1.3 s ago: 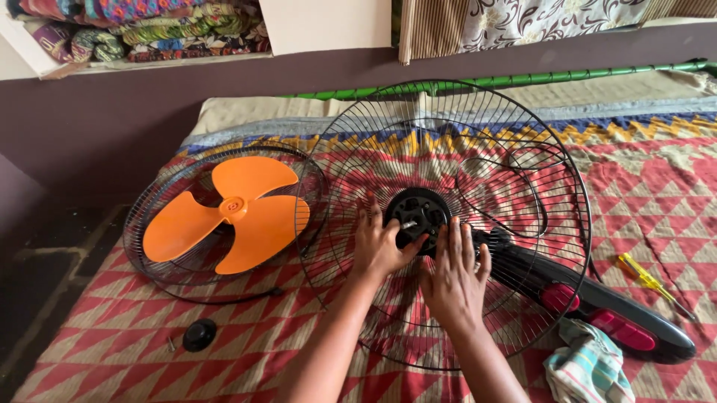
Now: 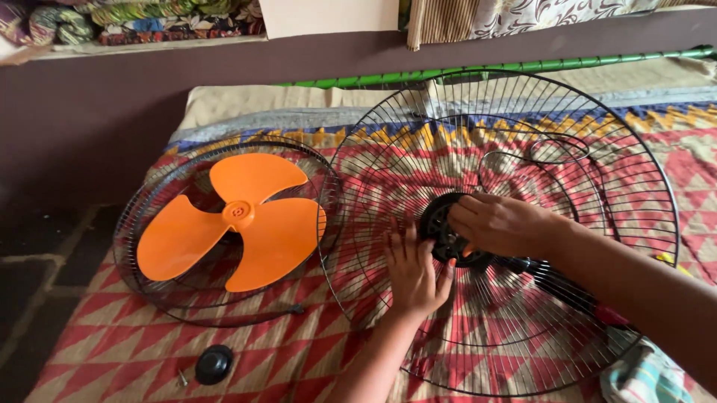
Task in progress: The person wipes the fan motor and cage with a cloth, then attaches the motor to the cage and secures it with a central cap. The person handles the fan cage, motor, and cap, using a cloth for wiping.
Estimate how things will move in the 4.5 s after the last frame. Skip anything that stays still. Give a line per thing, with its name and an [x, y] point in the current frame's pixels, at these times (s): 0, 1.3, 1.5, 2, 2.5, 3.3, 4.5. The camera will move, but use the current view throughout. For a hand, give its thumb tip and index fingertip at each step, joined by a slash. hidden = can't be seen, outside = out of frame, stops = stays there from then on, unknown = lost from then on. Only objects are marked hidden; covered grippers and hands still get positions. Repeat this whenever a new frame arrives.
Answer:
black wire rear fan cage: [487, 229] [484, 233] [484, 236] [489, 238] [492, 236] [486, 231] [498, 185]
black fan motor body with pink controls: [577, 297] [577, 297] [577, 297] [577, 297] [577, 297] [577, 297] [604, 243]
left hand: [448, 259]/[428, 236] [466, 264]/[422, 239] [471, 262]/[420, 242] [470, 258]/[417, 234] [466, 257]/[424, 239] [369, 279]/[345, 267] [375, 231]/[382, 228]
right hand: [468, 249]/[454, 216] [471, 260]/[455, 213] [489, 238]/[462, 210] [482, 232]/[471, 216] [479, 222]/[476, 221] [451, 233]/[459, 209] [482, 181]/[481, 168]

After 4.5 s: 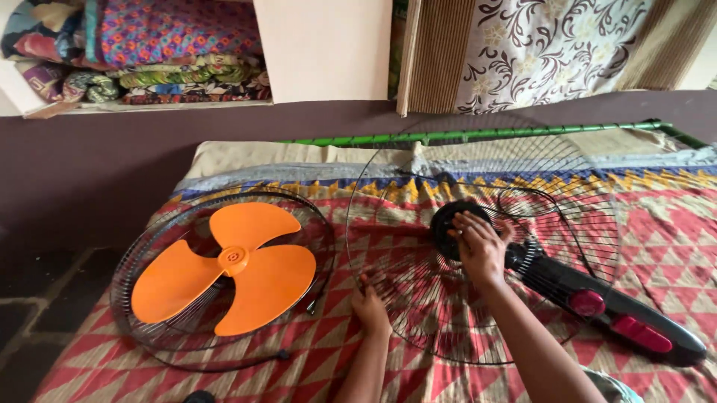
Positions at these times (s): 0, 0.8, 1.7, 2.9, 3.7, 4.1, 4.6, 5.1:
black wire rear fan cage: [476, 235] [477, 230] [472, 232] [470, 236] [477, 230] [480, 216] stops
black fan motor body with pink controls: [569, 289] [533, 277] [547, 276] [547, 276] [575, 280] [576, 265] [570, 264] [585, 265]
left hand: [365, 277]/[372, 274] [365, 272]/[376, 283] [366, 277]/[368, 278] [363, 268]/[352, 270] [462, 222]/[452, 225] [468, 200]/[466, 201] stops
right hand: [460, 231]/[458, 219] [469, 246]/[461, 216] [544, 240]/[581, 222] [594, 254]/[602, 250] [596, 250]/[588, 251] [595, 232]/[588, 236] [597, 229]/[590, 236] [600, 258]/[605, 238]

